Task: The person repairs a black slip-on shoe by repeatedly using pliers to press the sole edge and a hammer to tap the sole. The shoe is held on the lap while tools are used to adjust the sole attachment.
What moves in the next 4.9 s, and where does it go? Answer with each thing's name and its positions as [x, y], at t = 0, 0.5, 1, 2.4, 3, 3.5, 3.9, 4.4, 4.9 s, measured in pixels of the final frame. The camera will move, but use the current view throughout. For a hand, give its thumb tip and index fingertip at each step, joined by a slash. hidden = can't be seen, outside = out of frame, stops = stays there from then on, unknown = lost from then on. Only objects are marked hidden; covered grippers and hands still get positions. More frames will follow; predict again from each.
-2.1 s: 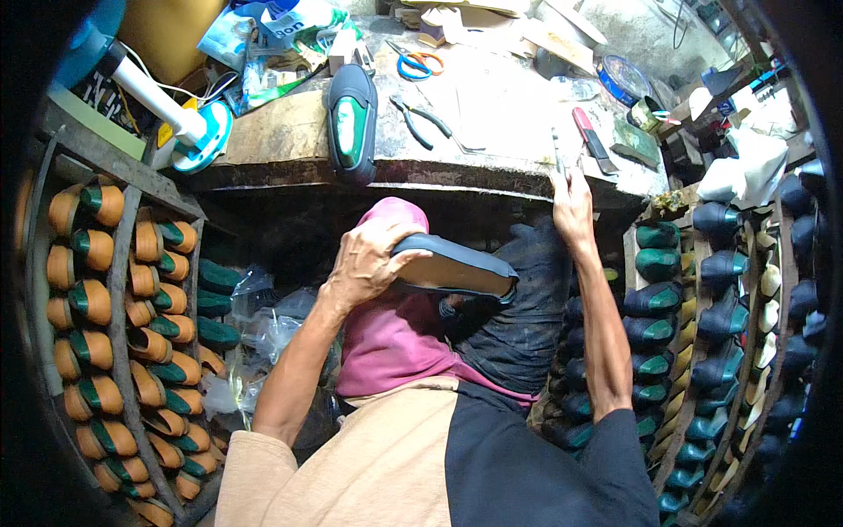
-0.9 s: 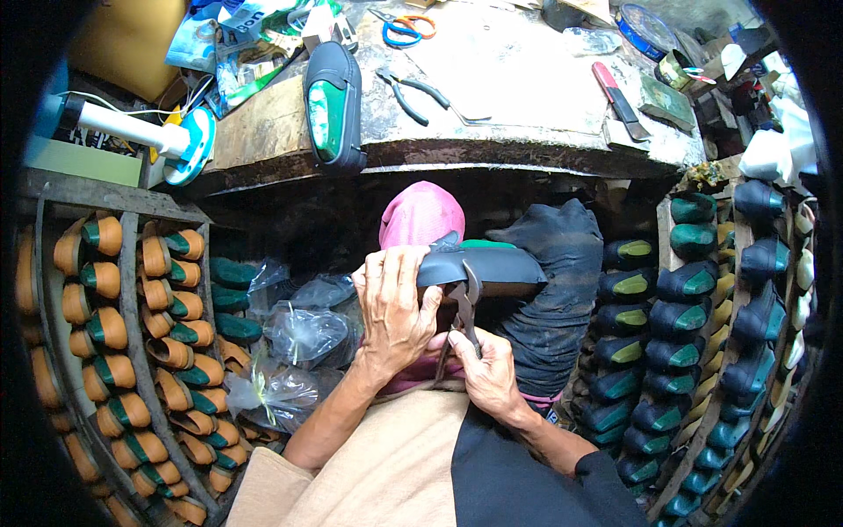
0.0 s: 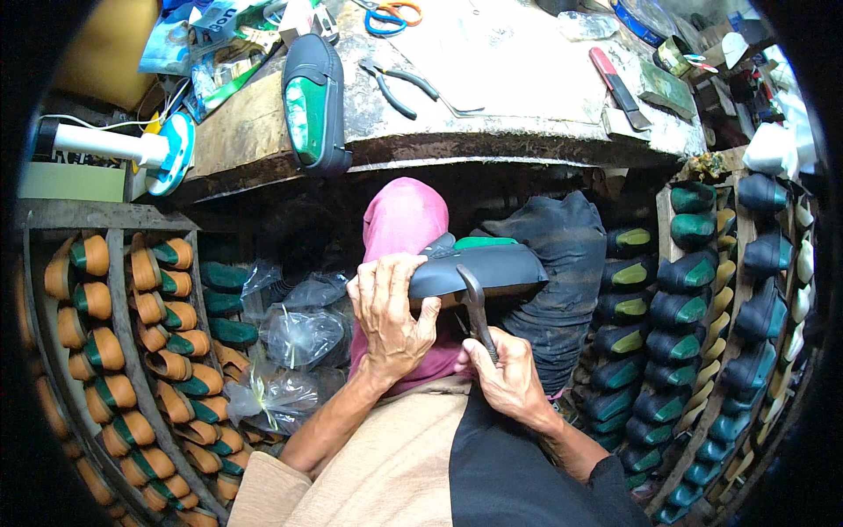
black slip-on shoe on a green last: [465, 273] [482, 273] [482, 268] [481, 265] [483, 263] [491, 266] [489, 264] [481, 263] [479, 259]
metal lasting pliers: [476, 311] [501, 308] [488, 299] [495, 275] [552, 63] [532, 63] [506, 53] [509, 142] [506, 220]
left hand: [436, 294]/[421, 259] [454, 295]/[446, 259] [443, 281]/[440, 246] [465, 274]/[441, 244] [471, 270]/[445, 242] [479, 271]/[451, 243] stops
right hand: [467, 342]/[466, 353] [496, 338]/[513, 350] [472, 320]/[482, 333] [482, 302]/[487, 316] [553, 84]/[556, 78] [536, 83]/[541, 74] [508, 70]/[516, 59] [502, 175]/[507, 180] [490, 248]/[492, 251]

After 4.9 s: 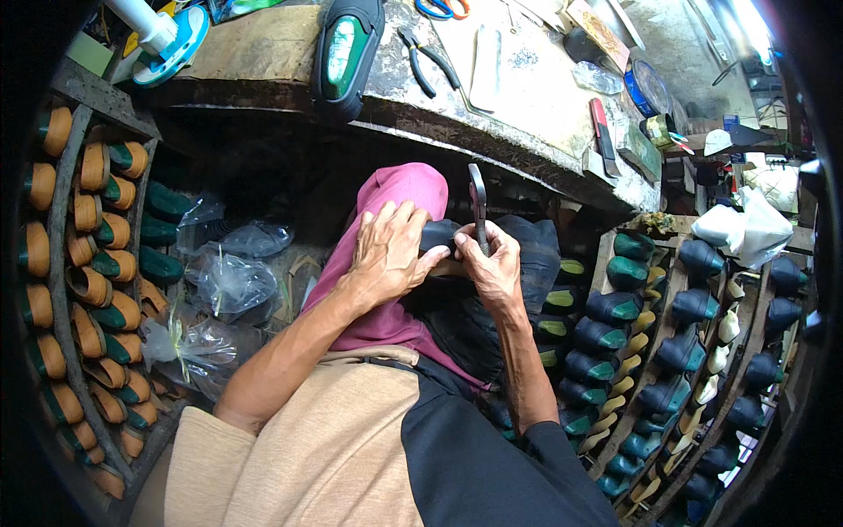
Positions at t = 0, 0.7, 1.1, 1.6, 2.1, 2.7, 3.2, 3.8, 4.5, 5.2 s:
black slip-on shoe on a green last: [444, 242] [448, 246] [447, 247] [442, 247] [495, 258] [454, 279] [450, 281] [453, 276] [456, 270] [450, 256]
metal lasting pliers: [479, 213] [490, 255] [461, 252] [446, 256] [497, 303] [528, 314] [488, 298] [493, 276] [489, 280] [473, 275]
left hand: [441, 253]/[421, 221] [437, 251]/[418, 221] [435, 248]/[413, 215] [415, 253]/[414, 216] [483, 282]/[512, 200] [457, 286]/[451, 233] [444, 283]/[448, 240] [455, 284]/[448, 233] [461, 282]/[428, 218] [445, 287]/[431, 213]
right hand: [458, 235]/[458, 238] [460, 275]/[462, 279] [457, 272]/[460, 273] [438, 279]/[445, 285] [480, 313]/[477, 323] [512, 334]/[532, 330] [487, 336]/[481, 329] [512, 308]/[520, 307] [499, 311]/[528, 309] [485, 290]/[507, 281]

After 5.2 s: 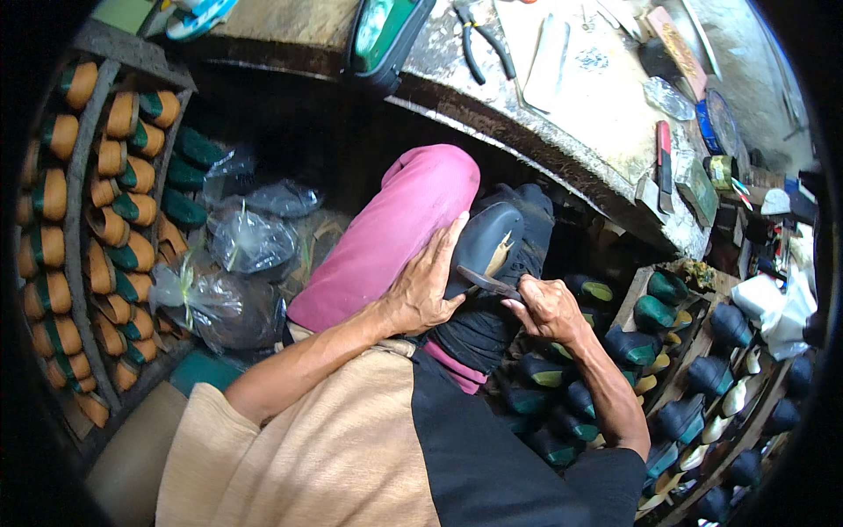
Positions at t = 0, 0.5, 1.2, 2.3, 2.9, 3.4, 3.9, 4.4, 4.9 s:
black slip-on shoe on a green last: [472, 261] [457, 277] [469, 283] [477, 281] [469, 275] [469, 269] [477, 265] stops
metal lasting pliers: [493, 285] [501, 289] [521, 286] [531, 287] [626, 139] [577, 84] [536, 227] [525, 239] [513, 268]
left hand: [460, 291]/[460, 211] [467, 281]/[462, 232] [479, 270]/[467, 234] [497, 278]/[474, 235] [483, 266]/[469, 235] [484, 262]/[468, 231] [485, 265]/[468, 229] [482, 271]/[470, 234] [489, 266]/[467, 227]
right hand: [501, 304]/[526, 300] [511, 300]/[532, 295] [520, 307]/[521, 318] [525, 318]/[526, 339] [595, 151]/[601, 151] [576, 105]/[587, 100] [501, 248]/[499, 253] [488, 261]/[488, 264] [488, 286]/[487, 294]

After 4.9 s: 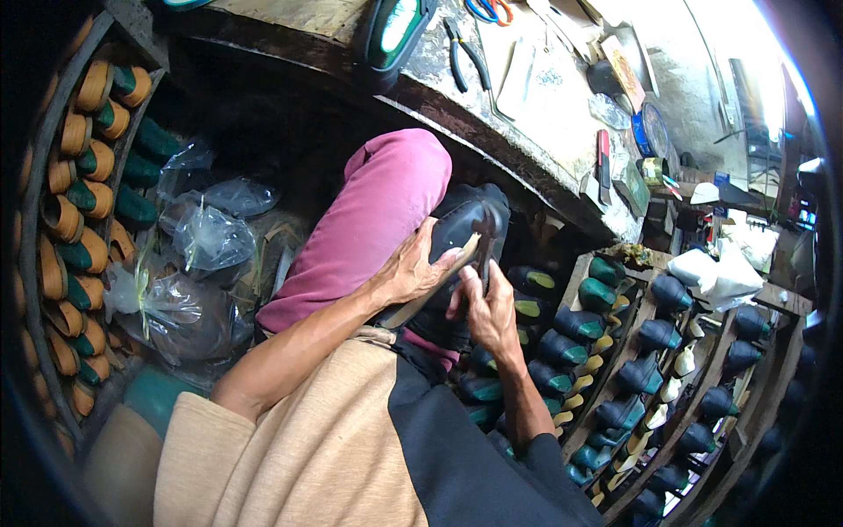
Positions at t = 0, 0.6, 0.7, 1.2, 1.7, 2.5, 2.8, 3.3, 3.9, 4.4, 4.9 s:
black slip-on shoe on a green last: [445, 254] [432, 263] [432, 262] [425, 259] [425, 258] [430, 259] [432, 254] [435, 257] [438, 259] [431, 240] [442, 255]
metal lasting pliers: [485, 250] [490, 268] [451, 257] [491, 289] [483, 282] [493, 267] [496, 253] [477, 241] [561, 181] [576, 160] [572, 166]
left hand: [458, 252]/[432, 220] [452, 253]/[431, 222] [452, 255]/[432, 225] [445, 242]/[436, 220] [422, 224]/[437, 235] [445, 256]/[427, 216] [450, 253]/[428, 204] [456, 258]/[436, 212] [426, 224]/[440, 210] [423, 224]/[426, 192] [442, 244]/[443, 206]
right hand: [464, 267]/[461, 275] [459, 301]/[465, 295] [448, 285]/[459, 286] [471, 304]/[466, 311] [466, 292]/[460, 301] [473, 282]/[458, 285] [482, 273]/[481, 277] [471, 270]/[481, 273] [550, 195]/[564, 194] [566, 173]/[582, 169] outside/[648, 521]

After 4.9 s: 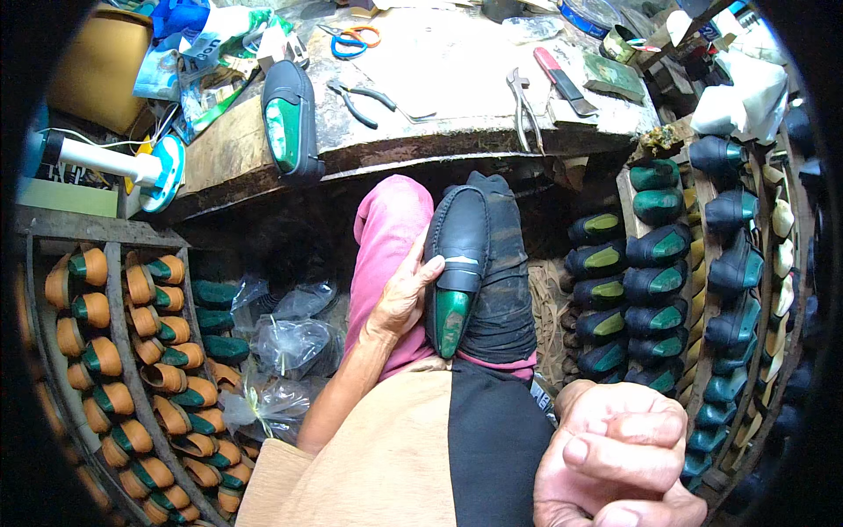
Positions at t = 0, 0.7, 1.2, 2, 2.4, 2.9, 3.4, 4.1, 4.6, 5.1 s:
black slip-on shoe on a green last: [456, 267] [447, 268] [440, 263] [447, 282] [450, 276] [447, 280] [453, 283] stops
cobbler's hammer with wooden handle: hidden hidden hidden [579, 236] [560, 270] [504, 247] [527, 251] [522, 236] [507, 235] [515, 232]
left hand: [443, 260]/[438, 224] [441, 280]/[428, 234] [433, 273]/[419, 232] [461, 264]/[448, 234] [456, 248]/[444, 236] [458, 261]/[444, 237] stops
right hand: outside [560, 210]/[568, 190] [493, 186]/[503, 191] [564, 246]/[567, 257] [556, 284]/[541, 299] [507, 254]/[501, 279] [525, 259]/[504, 279] [526, 249]/[502, 269] [510, 242]/[505, 266] [513, 239]/[510, 265]

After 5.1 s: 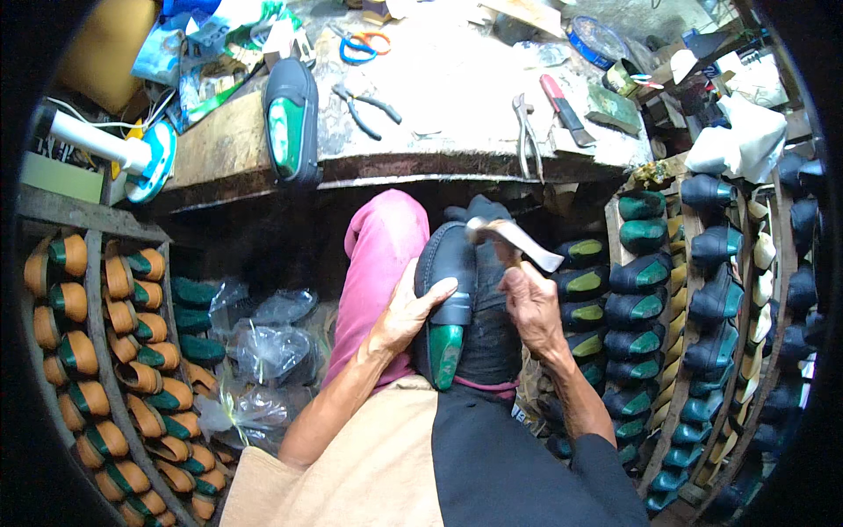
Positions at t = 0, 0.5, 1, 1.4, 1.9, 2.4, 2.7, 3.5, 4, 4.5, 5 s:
cobbler's hammer with wooden handle: [510, 257] [518, 267] [520, 270] [502, 264] [511, 264] [522, 291] [531, 295] [499, 260] [508, 281] [521, 284] [513, 208]
left hand: [456, 281]/[441, 257] [457, 284]/[441, 263] [460, 283]/[442, 260] [461, 290]/[447, 258] [454, 288]/[444, 255] [453, 291]/[449, 258] [448, 297]/[440, 266] [448, 292]/[442, 260] [448, 291]/[443, 259] [448, 295]/[443, 260] [465, 293]/[454, 266]
right hand: [508, 263]/[502, 289] [514, 279]/[516, 275] [508, 277]/[515, 287] [495, 278]/[506, 286] [511, 276]/[506, 302] [523, 299]/[502, 320] [535, 297]/[507, 321] [500, 267]/[493, 291] [509, 290]/[492, 314] [526, 297]/[505, 312] [515, 207]/[533, 258]

